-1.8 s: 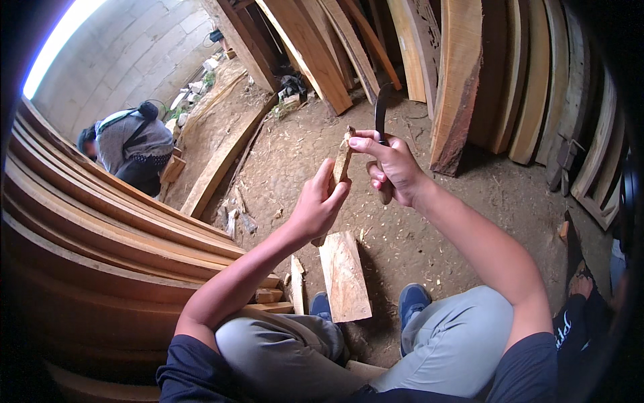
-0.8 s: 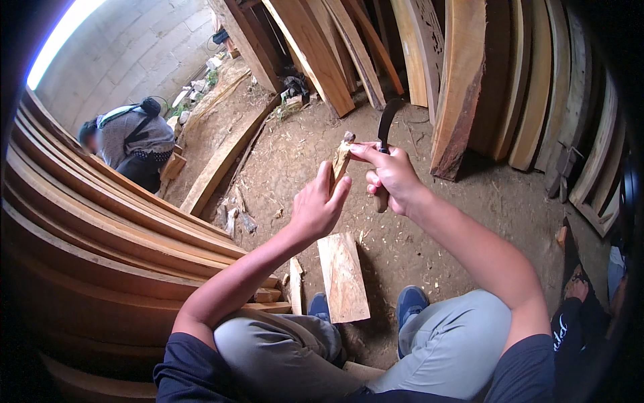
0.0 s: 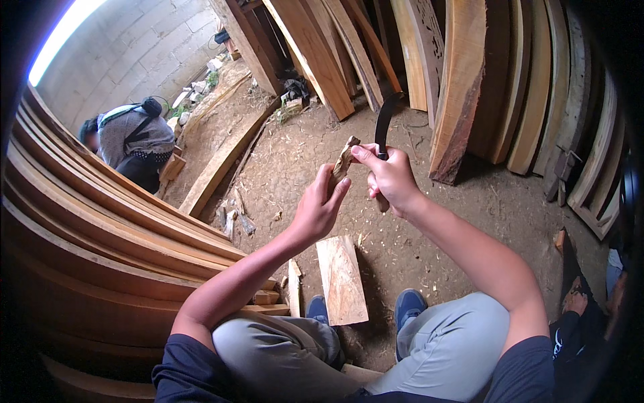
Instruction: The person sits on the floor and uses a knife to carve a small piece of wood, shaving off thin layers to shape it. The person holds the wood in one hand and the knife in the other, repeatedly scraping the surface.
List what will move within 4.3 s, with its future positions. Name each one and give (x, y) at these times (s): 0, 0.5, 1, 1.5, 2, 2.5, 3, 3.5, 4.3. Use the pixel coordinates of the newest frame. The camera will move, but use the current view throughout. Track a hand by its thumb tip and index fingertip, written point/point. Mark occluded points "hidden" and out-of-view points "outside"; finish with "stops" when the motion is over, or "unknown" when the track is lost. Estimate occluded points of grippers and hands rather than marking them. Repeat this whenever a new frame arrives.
small carved wooden stick: (336, 179) (335, 184) (333, 200) (336, 193) (341, 211) (341, 222) (338, 220) (342, 213) (340, 220)
curved knife with wooden handle: (381, 149) (384, 152) (379, 146) (384, 147) (378, 155) (373, 159) (373, 160) (373, 158) (369, 163)
left hand: (347, 182)/(337, 175) (338, 174)/(348, 186) (331, 177)/(355, 198) (343, 179)/(348, 175) (339, 175)/(340, 169) (336, 177)/(335, 171) (335, 174)/(333, 168) (333, 171)/(337, 171) (333, 182)/(351, 197)
right hand: (356, 150)/(356, 155) (355, 152)/(353, 156) (352, 152)/(346, 149) (361, 147)/(354, 151) (353, 160)/(350, 165) (348, 164)/(346, 173) (349, 159)/(344, 167) (347, 163)/(343, 165) (345, 171)/(339, 170)

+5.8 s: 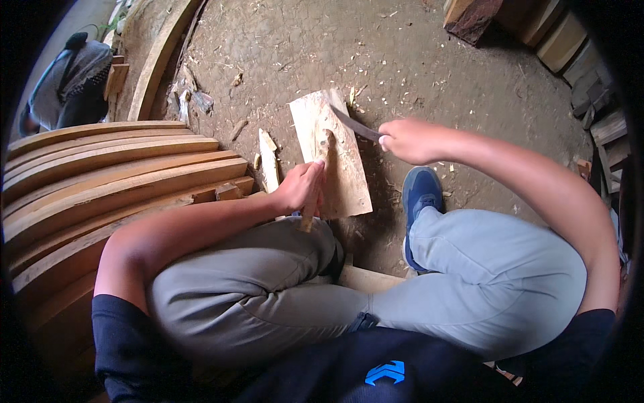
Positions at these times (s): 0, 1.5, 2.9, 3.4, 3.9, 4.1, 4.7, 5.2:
small carved wooden stick: (317, 181) (323, 182) (333, 97) (337, 108) (287, 124) (301, 181) (307, 205) (314, 209)
curved knife with wooden handle: (378, 137) (367, 145) (399, 43) (393, 45) (392, 79) (392, 101) (397, 160) (381, 183)
left hand: (320, 160)/(321, 180) (328, 163)/(325, 180) (335, 115)/(324, 95) (345, 124)/(331, 105) (303, 115)/(300, 128) (310, 151)/(322, 170) (321, 182)/(326, 192) (336, 188)/(330, 204)
right hand: (384, 139)/(390, 145) (377, 152)/(388, 153) (365, 48)/(362, 57) (365, 52)/(363, 62) (373, 87)/(382, 101) (374, 114)/(388, 122) (400, 163)/(417, 175) (388, 185)/(402, 200)

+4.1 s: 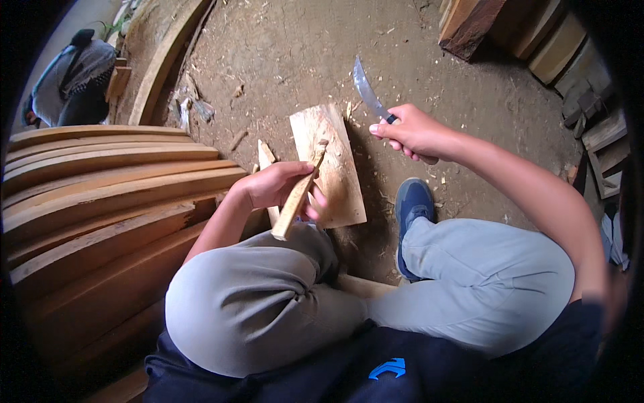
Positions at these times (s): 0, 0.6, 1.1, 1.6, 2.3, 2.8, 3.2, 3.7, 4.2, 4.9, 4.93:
small carved wooden stick: (300, 191) (304, 214) (311, 219) (313, 217) stops
curved knife with wooden handle: (388, 117) (391, 172) (375, 195) (368, 199) (362, 194) (371, 185) (362, 194) (358, 189) (365, 197) stops
left hand: (309, 163)/(319, 181) (318, 193)/(322, 203) (332, 199)/(326, 214) (333, 202)/(332, 210) stops
right hand: (371, 128)/(384, 136) (395, 175)/(410, 187) (382, 197)/(395, 211) (373, 201)/(387, 216) (372, 211)/(377, 211) (375, 190)/(385, 205) (368, 197)/(383, 211) (370, 207)/(376, 208) (369, 201)/(385, 214) (367, 201)/(380, 212) (367, 200)/(379, 211)

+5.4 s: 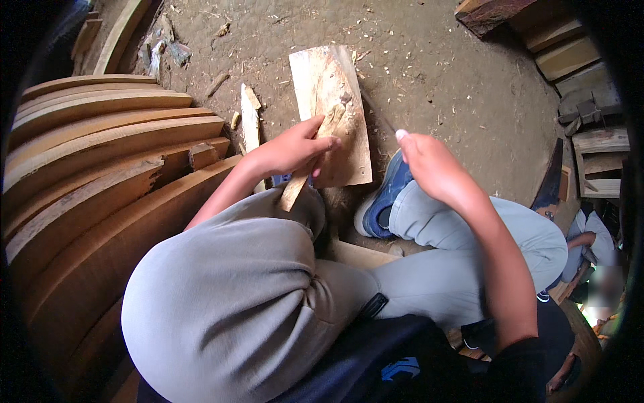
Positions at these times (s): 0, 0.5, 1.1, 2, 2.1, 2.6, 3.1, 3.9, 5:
small carved wooden stick: (313, 156) (327, 161) (317, 173) stops
curved knife with wooden handle: (395, 133) (395, 114) (391, 134) (380, 155) (381, 155) (375, 157) (396, 146) (387, 141) (386, 128)
left hand: (340, 140)/(335, 136) (359, 156)/(356, 149) (342, 146)/(329, 164) (342, 151)/(328, 165) (344, 152)/(330, 164) (340, 148)/(326, 165) (340, 152)/(326, 165) (342, 155)/(328, 171) (333, 175)/(323, 172)
right hand: (395, 132)/(407, 155) (368, 113)/(373, 124) (395, 135)/(405, 158) (388, 156)/(401, 178) (389, 156)/(401, 179) (376, 168)/(385, 179) (401, 150)/(411, 158) (397, 143)/(405, 144) (401, 127)/(405, 128)

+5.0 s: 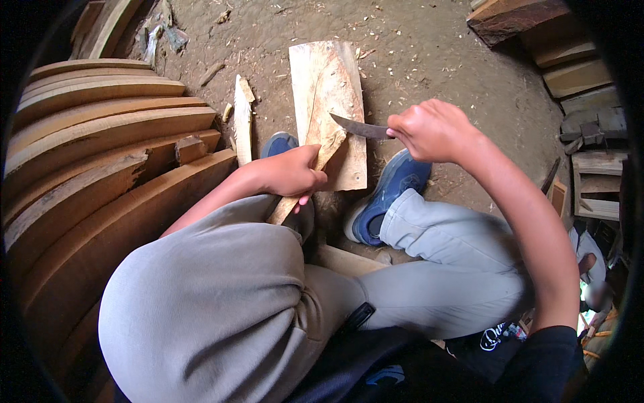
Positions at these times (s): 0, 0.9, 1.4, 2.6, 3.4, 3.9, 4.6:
curved knife with wooden handle: (384, 133) (389, 138) (385, 141) (387, 140) (379, 148) (388, 145) (384, 146)
right hand: (401, 134)/(405, 134) (397, 140)/(406, 144) (395, 142)/(402, 142) (398, 142)/(405, 141) (382, 146)/(390, 156) (398, 147)/(406, 150) (395, 146)/(403, 150)

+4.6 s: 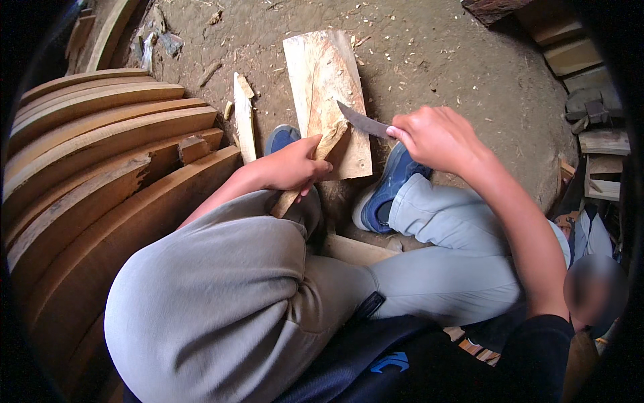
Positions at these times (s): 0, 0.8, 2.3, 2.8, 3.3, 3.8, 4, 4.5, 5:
curved knife with wooden handle: (386, 132) (385, 129) (383, 135) (377, 147) (375, 142) (375, 135) (376, 137) (376, 145) (379, 140)
left hand: (331, 167)/(327, 158) (327, 166)/(321, 160) (334, 141)/(329, 155) (334, 145)/(326, 155) (333, 142)/(320, 154) (332, 139)/(322, 149) (332, 139)/(324, 151) (331, 143)/(326, 153) (331, 142)/(322, 145)
right hand: (397, 131)/(405, 135) (397, 130)/(407, 133) (387, 140)/(397, 164) (384, 150)/(390, 171) (381, 150)/(384, 170) (381, 155)/(382, 159) (377, 148)/(388, 159) (382, 149)/(389, 174) (380, 147)/(396, 168)

